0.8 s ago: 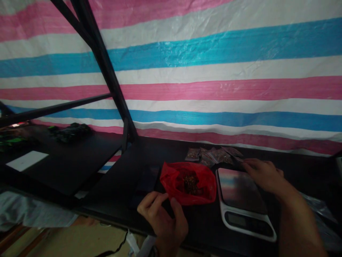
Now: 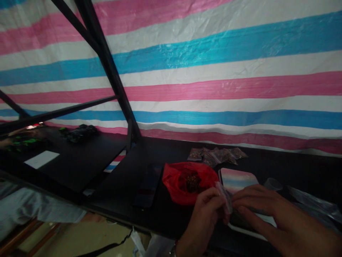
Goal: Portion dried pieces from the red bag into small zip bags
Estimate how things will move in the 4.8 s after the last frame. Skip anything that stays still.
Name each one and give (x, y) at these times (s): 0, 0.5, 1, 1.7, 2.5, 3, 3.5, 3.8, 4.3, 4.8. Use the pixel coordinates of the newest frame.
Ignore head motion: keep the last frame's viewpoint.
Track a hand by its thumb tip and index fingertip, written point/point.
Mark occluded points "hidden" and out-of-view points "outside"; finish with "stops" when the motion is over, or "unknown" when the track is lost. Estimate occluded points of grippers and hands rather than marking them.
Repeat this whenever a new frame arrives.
small clear zip bag: (225, 199) (234, 203) (235, 214) (227, 205) (197, 176) (192, 173) (189, 175) (190, 172) (243, 154) (300, 196)
left hand: (227, 196)/(224, 206) (242, 206)/(233, 217) (241, 212)/(228, 223) (231, 204)/(226, 215) (180, 181)/(185, 187) (167, 184)/(169, 178) (165, 191)/(167, 184) (180, 182)/(179, 171) (171, 179)/(175, 174) (176, 185)/(180, 183)
right hand: (236, 209)/(232, 209) (226, 191)/(233, 211) (234, 205)/(236, 220) (225, 202)/(232, 217) (208, 170)/(206, 166) (201, 169)/(196, 164) (198, 168)/(196, 168) (200, 166)/(199, 162) (259, 158)/(263, 153) (293, 175)/(282, 162)

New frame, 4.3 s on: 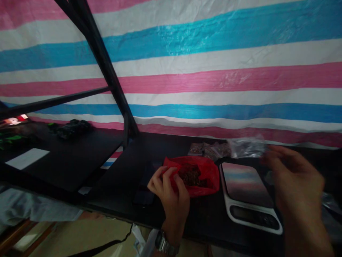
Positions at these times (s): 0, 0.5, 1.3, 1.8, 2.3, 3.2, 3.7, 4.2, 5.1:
small clear zip bag: (247, 148) (302, 187) stops
small clear zip bag: hidden hidden (222, 152) (224, 150) (222, 151) (207, 172) (204, 170) (201, 171) (196, 168)
left hand: (173, 175)/(177, 170) (179, 181)/(183, 179) (177, 214)/(192, 215) (181, 216)/(195, 216) (191, 214)/(205, 215) (210, 164)/(207, 173) (208, 165)/(206, 173) (203, 169)/(203, 175) (190, 168)/(192, 175)
right hand: (264, 152)/(267, 147) (297, 169)/(286, 155) (218, 155)/(219, 153) (220, 154)/(219, 156) (223, 149)/(221, 152) (202, 173)/(209, 171) (203, 164)/(203, 158) (200, 165)/(204, 160) (200, 171)/(200, 166)

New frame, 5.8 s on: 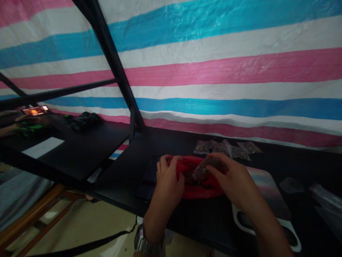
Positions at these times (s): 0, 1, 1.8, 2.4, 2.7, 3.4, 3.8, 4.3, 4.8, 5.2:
small clear zip bag: (204, 169) (194, 172) (195, 174) (199, 166) (196, 170) (195, 166) (194, 166) (239, 174) (291, 183) (338, 192)
left hand: (176, 172)/(181, 158) (178, 174)/(189, 160) (187, 164)/(194, 163) (189, 163)/(197, 160) (185, 164)/(194, 164) (186, 167)/(192, 168) (187, 168)/(192, 166) (170, 160)/(177, 157) (158, 159)/(166, 157) (160, 163)/(168, 164)
right hand: (209, 165)/(205, 156) (206, 162)/(201, 160) (224, 164)/(212, 160) (207, 161)/(203, 162) (206, 165)/(202, 167) (201, 167)/(194, 166) (206, 165)/(198, 160) unknown

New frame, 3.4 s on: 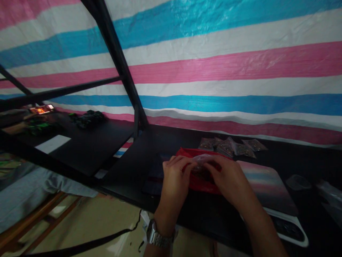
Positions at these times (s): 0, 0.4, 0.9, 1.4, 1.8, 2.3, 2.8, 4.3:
red plastic bag of dried pieces: (202, 173) (202, 173) (207, 170) stops
small clear zip bag: (202, 161) (201, 161) (247, 169) (300, 179) outside stops
small clear zip bag: (244, 150) (244, 150) (244, 150) (244, 150) (242, 149) (240, 147) (222, 164) (217, 152)
left hand: (191, 163)/(197, 165) (192, 164)/(197, 163) (175, 157)/(182, 154) (165, 154)/(173, 153) (167, 159)/(175, 159) (202, 162)/(206, 167) (239, 165)/(238, 174) (193, 162)/(191, 154)
right hand: (206, 163)/(199, 163) (211, 161)/(203, 156) unknown

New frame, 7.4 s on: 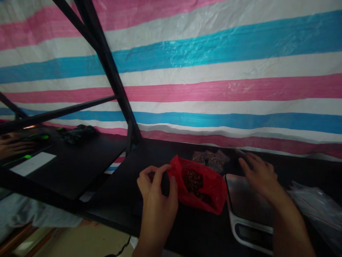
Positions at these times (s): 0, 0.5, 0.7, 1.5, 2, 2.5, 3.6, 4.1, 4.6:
small clear zip bag: (242, 153) (198, 182) (195, 180) (207, 194) (206, 178) (199, 173) (218, 170) (318, 201) (307, 200)
left hand: (171, 178)/(172, 169) (206, 175)/(206, 189) (201, 173)/(203, 189) (210, 185)/(203, 201) (201, 177)/(199, 189) (179, 180)/(176, 166) (173, 174)/(171, 165) (170, 173)/(167, 164) (171, 171)/(167, 164)
right hand: (241, 158)/(238, 155) (223, 212)/(207, 183) (215, 226)/(198, 193) (205, 189)/(203, 184) (213, 167)/(209, 162) (204, 170)/(204, 162) (235, 160)/(236, 155) (324, 195)/outside (303, 191)/(295, 180)

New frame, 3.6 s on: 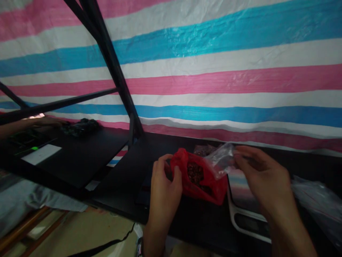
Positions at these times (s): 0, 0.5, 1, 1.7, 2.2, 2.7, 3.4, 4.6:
red plastic bag of dried pieces: (198, 177) (199, 175) (200, 176) (199, 175) (196, 176) (191, 183) (205, 179) (203, 177)
small clear zip bag: (221, 160) (321, 194) (309, 192) (307, 195) stops
small clear zip bag: hidden (221, 157) (221, 157) (216, 157) (220, 153) (194, 172) (221, 163) (214, 171)
left hand: (175, 165)/(173, 157) (172, 164)/(168, 156) (172, 162)/(168, 155) (202, 181)/(212, 174) (185, 196)/(194, 190) (175, 178)/(173, 167) (178, 177)/(188, 160) (201, 167)/(200, 170)
right hand: (237, 152)/(239, 148) (326, 189)/outside (305, 185)/(297, 174) (223, 159)/(221, 158) (225, 151)/(221, 148) (208, 161)/(201, 157) (236, 160)/(226, 154) (209, 165)/(212, 174)

